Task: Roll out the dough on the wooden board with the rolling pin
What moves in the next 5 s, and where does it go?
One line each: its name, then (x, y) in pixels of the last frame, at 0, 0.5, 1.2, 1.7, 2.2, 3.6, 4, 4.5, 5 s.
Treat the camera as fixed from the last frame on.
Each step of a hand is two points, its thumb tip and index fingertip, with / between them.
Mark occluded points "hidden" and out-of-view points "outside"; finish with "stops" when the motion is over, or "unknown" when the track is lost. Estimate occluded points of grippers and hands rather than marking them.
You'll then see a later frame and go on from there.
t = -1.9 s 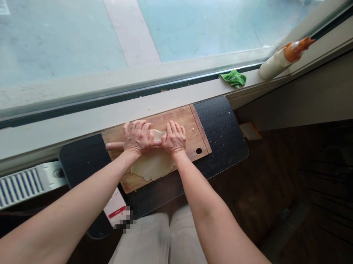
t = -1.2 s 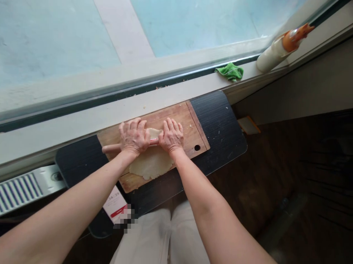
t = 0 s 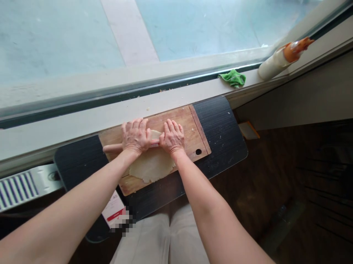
left hand: (151, 132)/(149, 121) (148, 125)/(144, 115) (149, 129)/(146, 118) (148, 127)/(145, 117) (149, 129)/(144, 119) (132, 137)/(127, 128) (124, 133)/(116, 125) (123, 129)/(114, 122) (125, 134)/(120, 127)
right hand: (163, 135)/(165, 124) (162, 130)/(163, 119) (162, 132)/(162, 122) (160, 131)/(159, 121) (160, 133)/(158, 124) (146, 129)/(144, 123) (147, 128)/(145, 118) (144, 125)/(140, 116) (144, 130)/(140, 124)

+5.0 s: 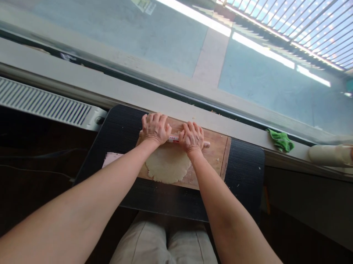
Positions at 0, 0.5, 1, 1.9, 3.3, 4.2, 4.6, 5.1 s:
wooden rolling pin: (175, 139) (175, 141) (174, 143) (174, 143) (191, 157) (189, 158) (193, 153) (193, 152)
left hand: (169, 127)/(168, 119) (169, 130)/(169, 122) (168, 134)/(170, 125) (168, 132)/(170, 122) (199, 143)/(202, 134) (194, 148)/(197, 137) (202, 139)/(204, 129) (202, 138)/(204, 126)
right hand: (183, 133)/(183, 126) (182, 135)/(182, 128) (181, 139)/(182, 131) (185, 139)/(186, 132) (195, 169)/(205, 159) (197, 168)/(205, 159) (207, 159)/(214, 151) (207, 159)/(213, 151)

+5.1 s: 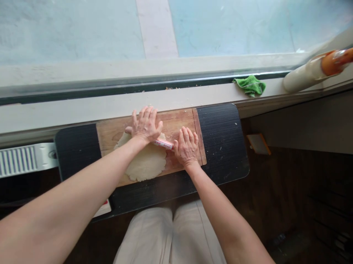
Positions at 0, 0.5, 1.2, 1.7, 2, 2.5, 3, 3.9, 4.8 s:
wooden rolling pin: (159, 142) (155, 154) (126, 172) (117, 171) (122, 176) (122, 174) (119, 170) (117, 168) (120, 167)
left hand: (161, 123)/(159, 110) (145, 157)/(145, 145) (130, 182)/(122, 173) (124, 180)/(116, 171) (126, 181)/(119, 172) (126, 181)/(118, 172) (125, 180)/(118, 171) (124, 178)/(116, 169) (126, 175)/(118, 167)
right hand: (176, 142)/(179, 131) (171, 157)/(166, 149) (118, 145)/(114, 140) (100, 149)/(91, 137) (115, 150)/(106, 142) (110, 148)/(103, 141) (99, 145)/(92, 139) (93, 142)/(88, 135) (108, 147)/(99, 141)

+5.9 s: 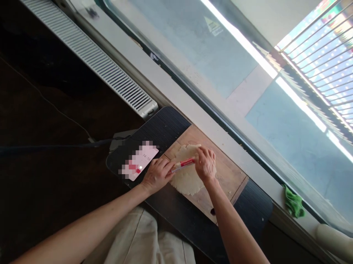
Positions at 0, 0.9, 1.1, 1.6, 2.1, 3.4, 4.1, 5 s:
wooden rolling pin: (183, 164) (179, 181) (186, 177) (186, 178) (183, 177) (195, 192) (199, 188) (194, 177)
left hand: (174, 171)/(177, 163) (183, 159)/(190, 150) (197, 157)/(202, 147) (196, 157)/(202, 147) (189, 159)/(194, 148) (181, 187)/(187, 183) (184, 184)/(189, 180) (191, 175)/(195, 161)
right hand: (196, 154)/(193, 148) (181, 196)/(185, 185) (187, 192)/(191, 183) (189, 190)/(192, 181) (189, 192)/(190, 181) (211, 200)/(210, 197) (211, 201)/(210, 193) (195, 183)/(204, 172)

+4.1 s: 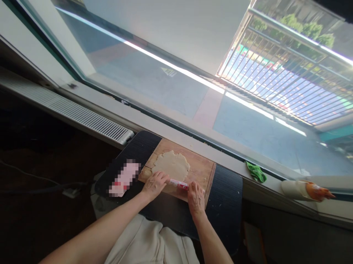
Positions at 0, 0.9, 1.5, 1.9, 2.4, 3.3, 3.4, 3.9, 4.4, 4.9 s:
wooden rolling pin: (178, 183) (172, 176) (175, 172) stops
left hand: (164, 184)/(168, 179) (169, 175)/(170, 164) (173, 170)/(176, 159) (172, 168)/(177, 160) (169, 172)/(179, 169) (173, 160)/(175, 153) (172, 161)/(175, 153) (172, 161)/(174, 152) (171, 163)/(173, 155) (171, 162)/(173, 155)
right hand: (190, 190)/(189, 185) (174, 180)/(179, 170) (176, 171)/(183, 162) (177, 170)/(183, 163) (183, 168)/(186, 163) (182, 168)/(186, 161) (181, 168)/(185, 161) stops

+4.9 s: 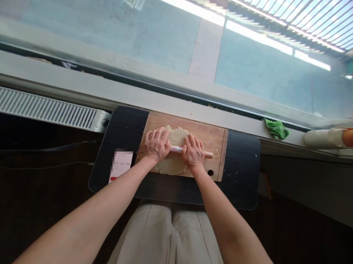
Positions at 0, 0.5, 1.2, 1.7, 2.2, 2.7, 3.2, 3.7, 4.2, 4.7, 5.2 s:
right hand: (185, 146)/(186, 137) (186, 143)/(187, 134) (185, 142)/(186, 134) (186, 142)/(186, 133) (186, 142)/(186, 134) (186, 141)/(186, 133) stops

